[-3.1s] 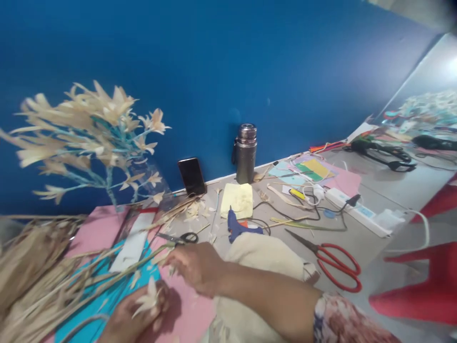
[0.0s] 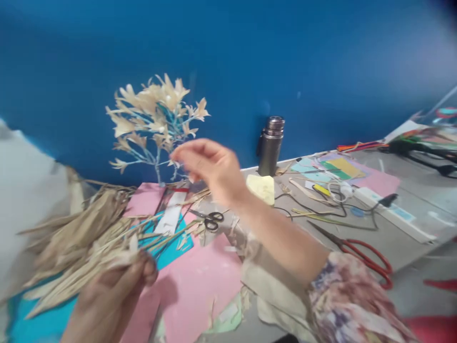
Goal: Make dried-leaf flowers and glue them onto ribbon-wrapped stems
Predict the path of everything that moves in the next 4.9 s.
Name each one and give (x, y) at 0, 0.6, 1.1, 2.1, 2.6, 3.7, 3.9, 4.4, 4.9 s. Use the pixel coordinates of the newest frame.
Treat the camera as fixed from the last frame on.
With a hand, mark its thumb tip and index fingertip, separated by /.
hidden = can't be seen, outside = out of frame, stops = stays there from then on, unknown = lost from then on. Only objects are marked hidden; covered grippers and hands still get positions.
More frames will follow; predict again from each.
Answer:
dried-leaf flower: (129, 253) (171, 220) (164, 219) (162, 220) (171, 229) (185, 234) (187, 231) (190, 233) (160, 224)
thin stem wire: hidden (196, 238) (193, 241) (195, 242) (194, 244) (198, 239) (200, 238) (196, 247) (186, 239)
left hand: (148, 253)/(146, 266) (178, 227)/(179, 226) (169, 226)/(173, 224) (170, 228)/(169, 231) (185, 232)/(184, 236) (196, 236)/(197, 232) (197, 236)/(197, 223) (195, 242)/(197, 241) (179, 231)/(185, 234)
right hand: (170, 160)/(170, 160) (204, 234)/(205, 242) (201, 242)/(203, 250) (202, 245)/(205, 253) (200, 246)/(204, 254) (205, 241)/(207, 251) (205, 239)/(207, 249) (200, 243)/(206, 252) (199, 246)/(201, 250)

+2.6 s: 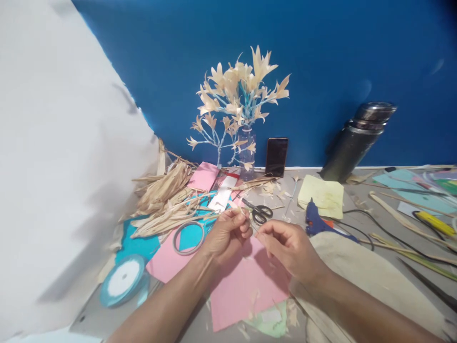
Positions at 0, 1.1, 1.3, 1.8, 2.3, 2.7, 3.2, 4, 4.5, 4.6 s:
dried-leaf flower: (234, 209) (246, 217) (247, 215) (251, 219) (226, 201) (217, 193) (216, 196) (197, 189) (229, 219) (235, 215)
thin stem wire: (253, 231) (257, 227) (258, 226) (256, 235) (246, 223) (242, 221) (249, 209) (239, 215) (253, 225) (254, 224)
left hand: (248, 216)/(243, 219) (257, 224)/(255, 220) (258, 224)/(256, 210) (261, 230)/(258, 229) (244, 213)/(246, 217) (230, 202)/(233, 201) (225, 195)/(223, 195) (245, 215)/(252, 216) (259, 227)/(273, 232) (260, 228)/(273, 232)
right hand: (258, 235)/(260, 245) (263, 232)/(263, 243) (263, 229)/(263, 240) (259, 232)/(261, 243) (258, 235)/(256, 239) (253, 236)/(254, 241) (269, 214)/(265, 223) (258, 231)/(255, 236) stops

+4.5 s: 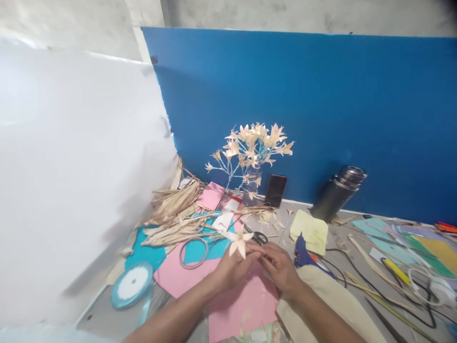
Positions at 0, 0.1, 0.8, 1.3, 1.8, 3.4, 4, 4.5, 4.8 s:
dried-leaf flower: (238, 241) (243, 239) (243, 244) (235, 232) (218, 186) (254, 185) (262, 191) (273, 197) (277, 201)
red-handled scissors: (389, 326) (389, 326) (389, 326) (389, 326) (389, 326) hidden (283, 267) (280, 259) (278, 261)
thin stem wire: (255, 249) (256, 248) (256, 254) (252, 249) (238, 222) (251, 222) (248, 223) (248, 224) (242, 220)
left hand: (262, 252)/(271, 257) (262, 252)/(271, 258) (262, 255)/(268, 262) (260, 253)/(267, 253) (248, 234)/(249, 237) (254, 240)/(254, 243) (245, 242)/(247, 246) (237, 232)/(240, 240) (220, 225)/(220, 225)
right hand: (258, 254)/(253, 258) (258, 255)/(253, 257) (259, 256)/(254, 261) (257, 254)/(253, 258) (260, 246)/(257, 245) unknown

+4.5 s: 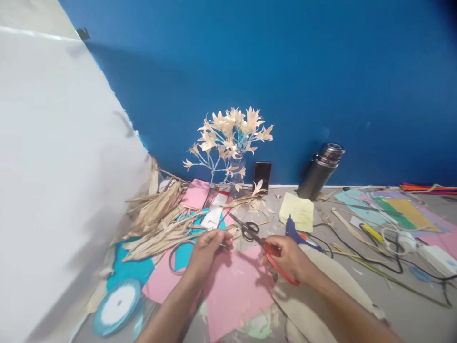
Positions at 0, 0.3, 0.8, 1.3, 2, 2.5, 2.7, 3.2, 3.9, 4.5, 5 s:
dried-leaf flower: (257, 189) (262, 192) (261, 197) (259, 203) (261, 204) (263, 206) (263, 206) (261, 206) (246, 203) (233, 201) (210, 235)
red-handled scissors: (270, 252) (269, 253) (265, 255) (263, 259) (265, 255) (262, 257) (262, 259) (259, 260) (258, 261) (256, 257) (362, 282)
thin stem wire: (236, 221) (228, 217) (238, 227) (238, 228) (242, 229) (241, 232) (242, 233) (240, 234) hidden hidden hidden
left hand: (224, 232)/(229, 239) (205, 228)/(206, 228) (226, 240)/(227, 242) (233, 238)/(233, 251) (238, 238)/(237, 244) (240, 241)/(239, 251) (240, 243)/(239, 252) (240, 245)/(239, 246) (248, 226)/(248, 230) (243, 215)/(243, 222) (219, 254)/(215, 261)
right hand: (264, 258)/(270, 260) (262, 258)/(265, 261) (259, 263)/(265, 265) (256, 268)/(267, 266) (255, 262)/(271, 262) (253, 266)/(267, 262) (253, 267)/(268, 265) (256, 261)/(261, 267) (255, 263)/(259, 264) (257, 258)/(258, 257) (352, 286)/(353, 278)

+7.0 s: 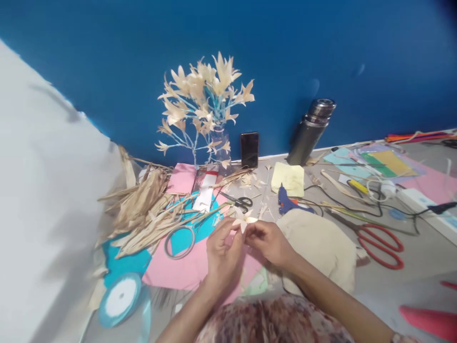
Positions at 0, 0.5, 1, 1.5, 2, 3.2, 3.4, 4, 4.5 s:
dried-leaf flower: (243, 219) (250, 221) (246, 215) (311, 161) (299, 156) (273, 168) (248, 179) (259, 182) (258, 169)
dried-leaf flower: hidden hidden hidden (250, 178) (270, 146) (239, 174) (244, 176) (255, 167) (240, 175)
left hand: (243, 229)/(245, 238) (246, 230)/(253, 234) (244, 229)/(247, 235) (259, 198)/(259, 202) (259, 186)/(261, 192) (244, 200)/(246, 200) (249, 200)/(253, 202) (258, 189)/(259, 195) (255, 190)/(261, 192)
right hand: (243, 240)/(244, 242) (247, 236)/(246, 240) (246, 240)/(248, 242) (280, 183)/(280, 186) (281, 179)/(280, 183) (247, 203)/(248, 205) (249, 202)/(251, 204) (264, 194)/(259, 194) (264, 192)/(259, 194)

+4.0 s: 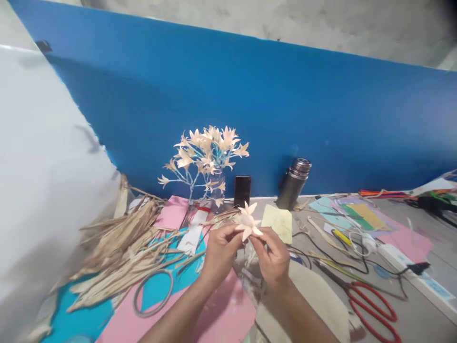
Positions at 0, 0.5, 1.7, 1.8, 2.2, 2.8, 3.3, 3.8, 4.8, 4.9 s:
dried-leaf flower: (249, 226) (249, 212) (250, 218) (248, 215) (244, 211) (266, 194) hidden hidden hidden hidden
dried-leaf flower: (247, 211) (233, 216) (233, 219) (228, 214) (226, 214) (243, 220) (241, 226) stops
light blue ribbon spool: outside outside outside outside outside outside outside outside outside (108, 325)
left hand: (248, 233)/(249, 239) (246, 234)/(250, 236) (238, 234)/(243, 238) (239, 233)/(243, 238) (244, 230)/(243, 235) (237, 220)/(238, 223) (130, 270)/(133, 272) outside outside/(87, 312) outside/(115, 289)
right hand: (253, 239)/(249, 238) (253, 236)/(249, 238) (248, 236)/(243, 239) (247, 238)/(243, 240) (250, 234)/(246, 237) (263, 222)/(262, 223) (239, 269)/(237, 271) (241, 274)/(240, 276) (236, 264)/(237, 266) (229, 259)/(230, 260)

